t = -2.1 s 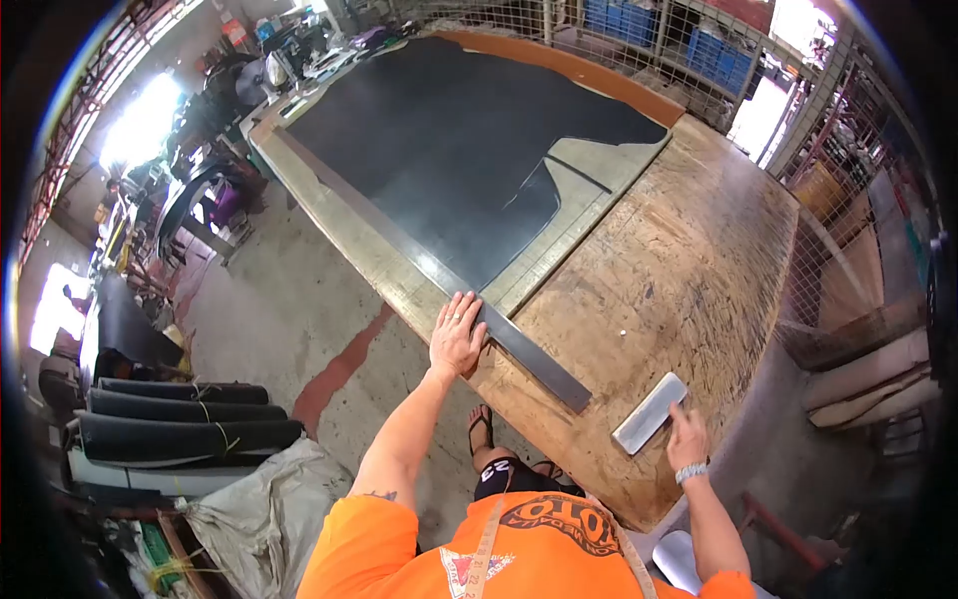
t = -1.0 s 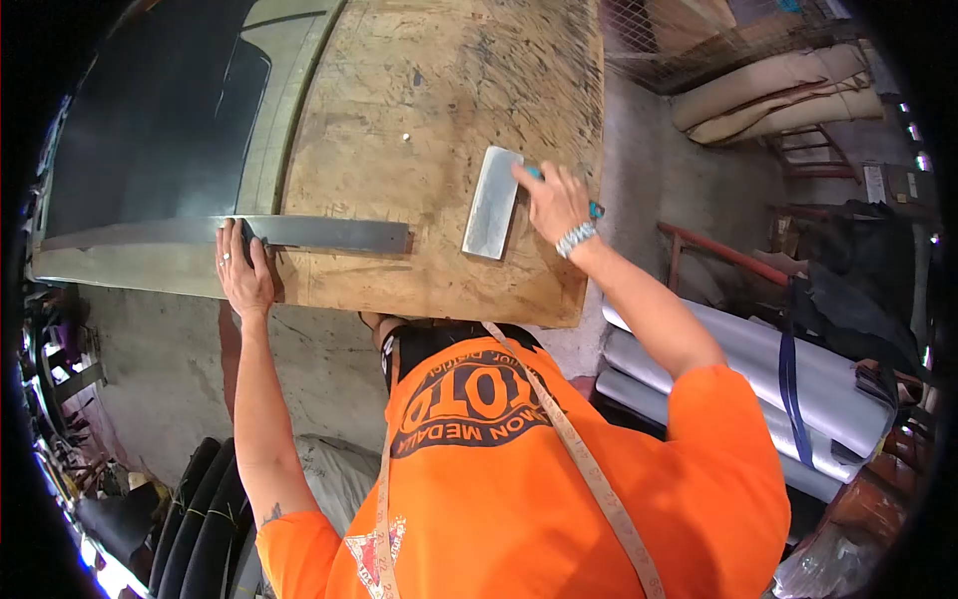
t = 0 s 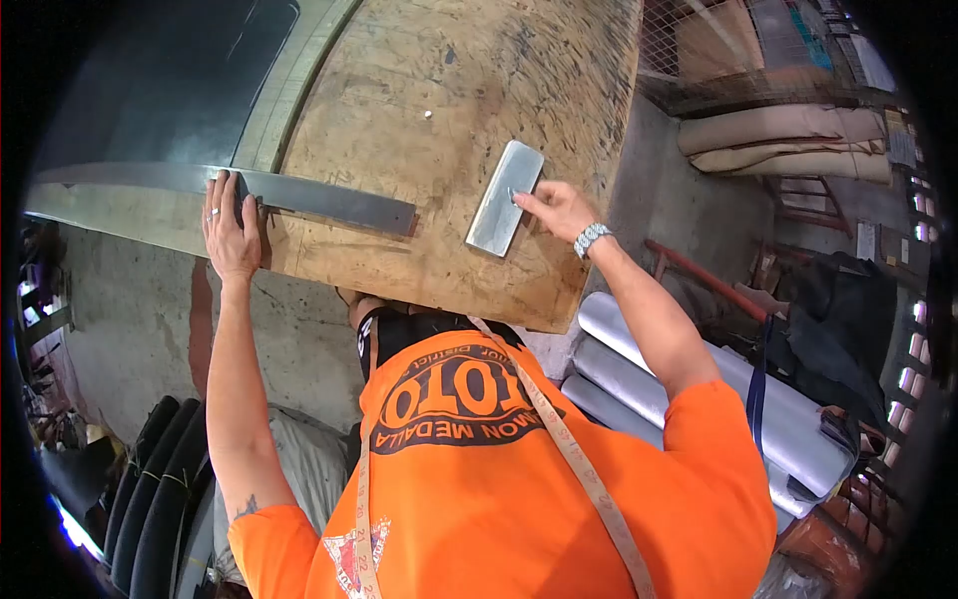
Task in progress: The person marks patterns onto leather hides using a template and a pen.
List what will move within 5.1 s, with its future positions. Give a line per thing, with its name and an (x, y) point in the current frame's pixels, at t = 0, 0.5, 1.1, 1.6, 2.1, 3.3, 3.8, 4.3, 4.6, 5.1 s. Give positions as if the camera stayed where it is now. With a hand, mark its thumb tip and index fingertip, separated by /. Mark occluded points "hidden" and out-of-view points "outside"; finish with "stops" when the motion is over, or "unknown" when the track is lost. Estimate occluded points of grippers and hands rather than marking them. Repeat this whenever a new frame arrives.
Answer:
teal utility knife: (521, 198) (519, 190) (529, 162) (537, 148) (523, 185) (556, 201) (570, 156) (528, 218) (533, 217) (495, 156)
right hand: (516, 186)/(543, 202) (511, 181)/(542, 198) (519, 157)/(543, 176) (533, 144)/(549, 152) (524, 194)/(509, 176) (535, 207)/(517, 187) (572, 160)/(566, 148) (519, 211)/(537, 225) (528, 208)/(541, 222) (487, 134)/(481, 115)

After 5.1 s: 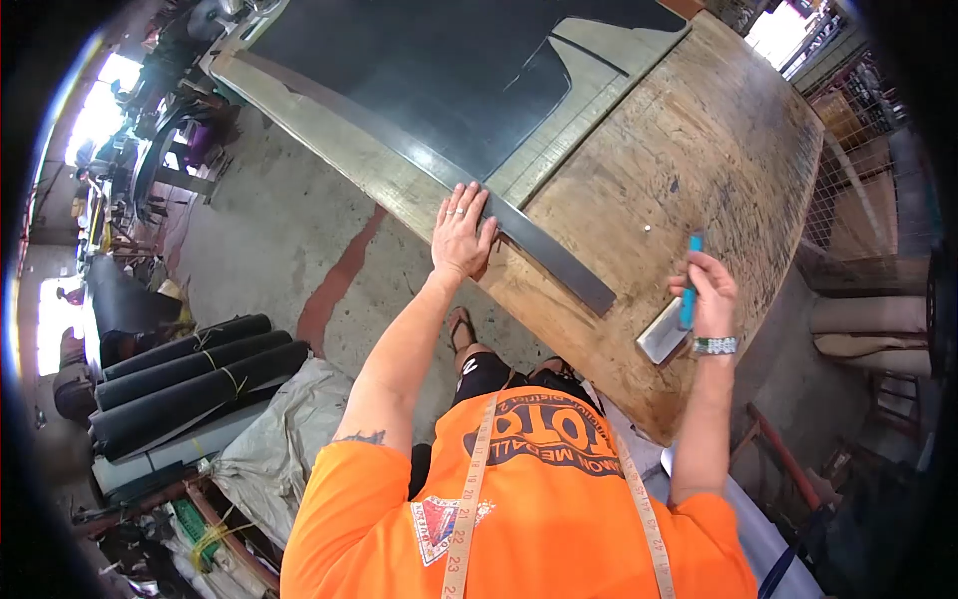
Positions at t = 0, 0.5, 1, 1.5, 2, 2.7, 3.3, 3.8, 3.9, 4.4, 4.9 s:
teal utility knife: (690, 285) (643, 215) (645, 231) (640, 218) (453, 44) (249, 37) (247, 39) (251, 38) (252, 38) (256, 41) (262, 44)
left hand: (492, 219)/(483, 191) (443, 173)/(444, 157) (427, 163)/(425, 145) (338, 101)/(338, 96) (265, 69)/(260, 57) (249, 60)/(241, 55) (250, 61)/(241, 56) (251, 62)/(241, 55) (252, 62)/(241, 55) (254, 62)/(241, 56) (264, 70)/(250, 62)
right hand: (692, 266)/(691, 249) (651, 189)/(628, 197) (637, 205)/(625, 214) (633, 198)/(621, 215) (445, 38)/(455, 57) (238, 44)/(246, 46) (238, 47)/(245, 47) (245, 50)/(250, 48) (246, 51)/(250, 49) (249, 53)/(253, 52) (256, 55)/(261, 52)

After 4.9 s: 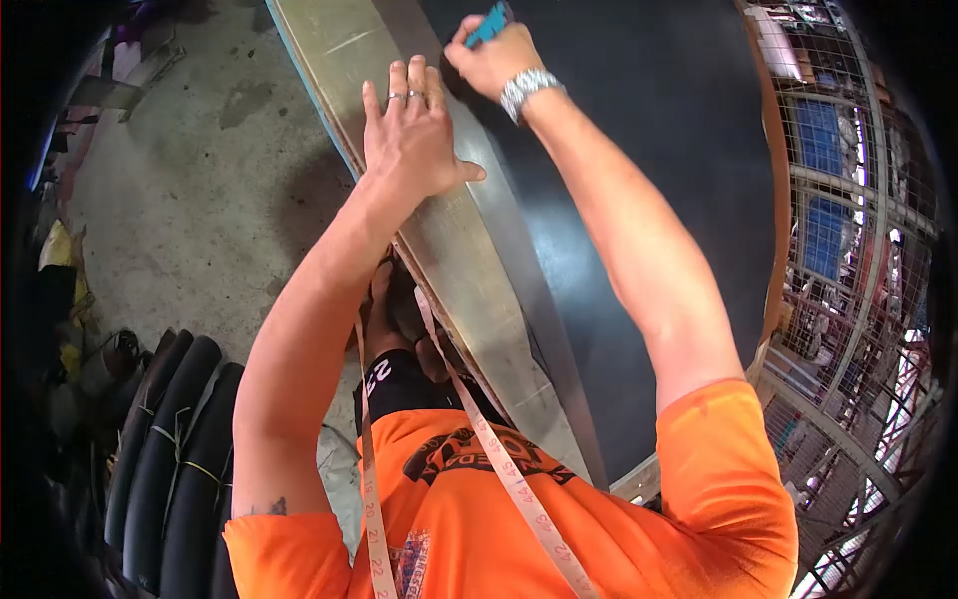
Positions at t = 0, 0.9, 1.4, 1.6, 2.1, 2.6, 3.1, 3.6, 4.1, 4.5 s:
teal utility knife: (485, 28) (545, 179) (600, 328) (594, 309) (612, 418) (606, 398) (617, 456) stops
left hand: (469, 170)/(426, 66) (536, 319)/(510, 248) (571, 413)/(553, 370) (573, 415)/(559, 379) (567, 400)/(556, 370) (592, 460)/(586, 447) (590, 454)/(584, 441) (602, 484)/(598, 475) unknown
right hand: (447, 43)/(459, 45) (525, 189)/(527, 186) (568, 334)/(570, 330) (569, 321)/(569, 308) (594, 419)/(596, 415) (594, 405)/(595, 398) (606, 459)/(605, 455) (608, 453)/(607, 447) (607, 466)/(607, 460) (607, 465)/(609, 460)

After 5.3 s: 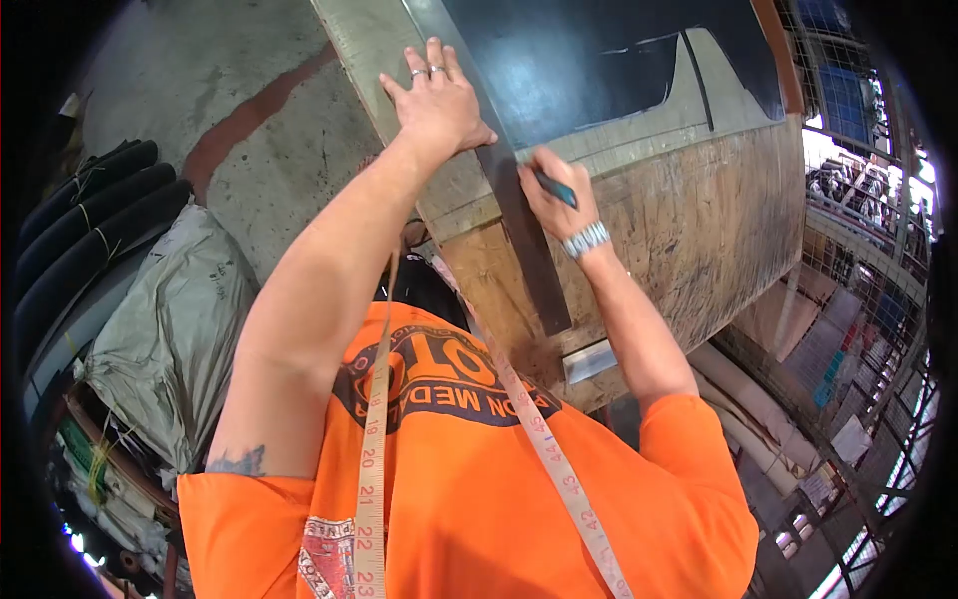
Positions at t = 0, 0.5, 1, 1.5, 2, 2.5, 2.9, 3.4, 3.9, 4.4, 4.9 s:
teal utility knife: (554, 187) (629, 263) (661, 219) hidden hidden hidden hidden hidden hidden hidden hidden
left hand: (487, 134)/(443, 47) (489, 138)/(447, 48) (419, 98)/(430, 43) unknown
right hand: (525, 168)/(532, 167) (612, 236)/(605, 248) (652, 193)/(639, 207) unknown

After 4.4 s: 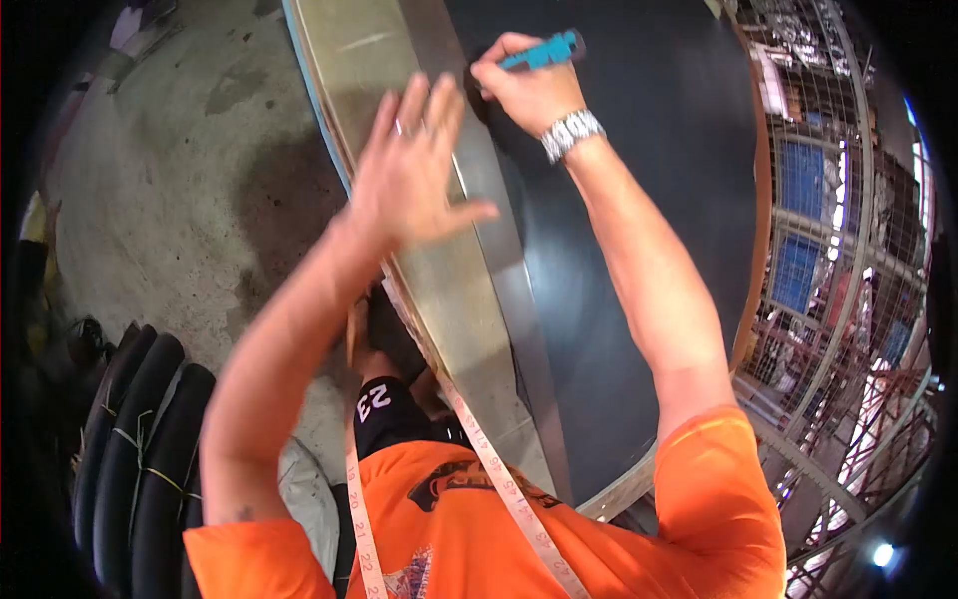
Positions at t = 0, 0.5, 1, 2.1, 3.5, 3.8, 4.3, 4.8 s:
teal utility knife: (536, 55) (551, 146) (584, 308) (587, 414) (585, 502) (586, 497) (585, 506) (600, 523)
left hand: (485, 204)/(453, 93) (488, 244)/(467, 141) (540, 408)/(525, 347) (554, 472)/(549, 451) (565, 505)/(566, 498) stops
right hand: (477, 68)/(485, 73) (506, 148)/(512, 153) (547, 298)/(547, 294) (562, 412)/(564, 401) (575, 499)/(577, 493) (575, 495)/(576, 489) (576, 503)/(577, 499) (586, 522)/(587, 519)

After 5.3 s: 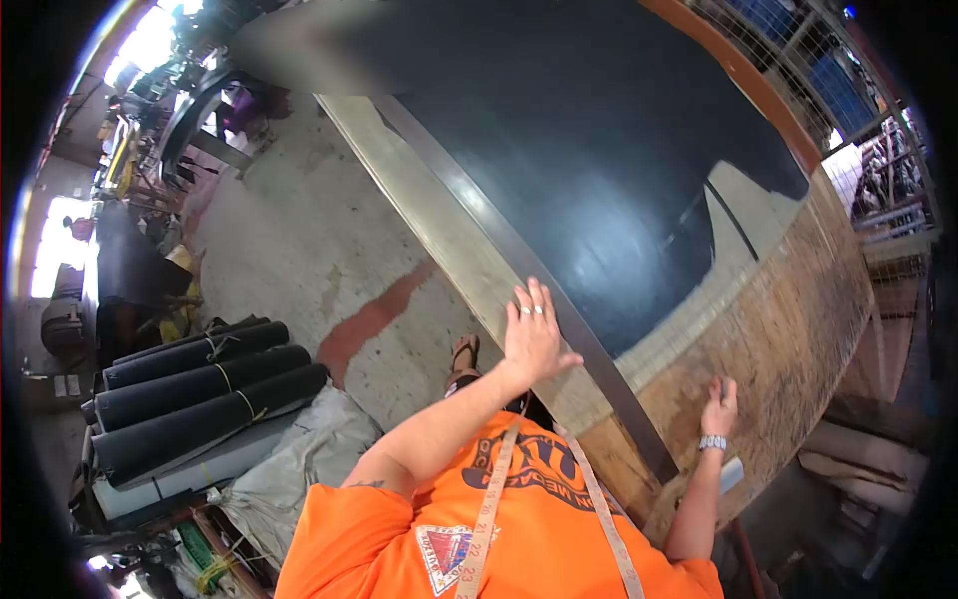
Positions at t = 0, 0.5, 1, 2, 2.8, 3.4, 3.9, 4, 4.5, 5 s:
teal utility knife: (699, 392) (719, 400) (719, 400) (719, 400) (719, 400) (719, 400) hidden hidden hidden hidden
large black leather hide: (576, 142) (576, 142) (537, 56) (513, 94) (479, 32) (479, 32) (479, 32) (479, 32) (479, 32) hidden
long metal straightedge: (486, 217) (486, 217) (486, 217) (486, 217) (435, 166) (433, 162) (349, 88) stops
narrow black leather strip: hidden hidden hidden hidden (434, 132) (368, 85) (238, 164) (231, 167) (172, 245) (142, 320)
left hand: (576, 357)/(541, 287) (478, 217)/(481, 195) (484, 99)/(459, 72) (483, 87)/(484, 72) (416, 106)/(408, 104) (361, 69)/(357, 71) (227, 154)/(229, 163) (220, 168)/(223, 174) (163, 259)/(164, 268) (123, 348)/(122, 335)
right hand: (716, 381)/(717, 380) (693, 352)/(713, 358) (682, 284)/(689, 321) (511, 190)/(526, 179) (450, 199)/(477, 191) (450, 210)/(468, 201) (267, 126)/(280, 129) (250, 127)/(255, 136) (177, 205)/(186, 210) (170, 291)/(161, 317)

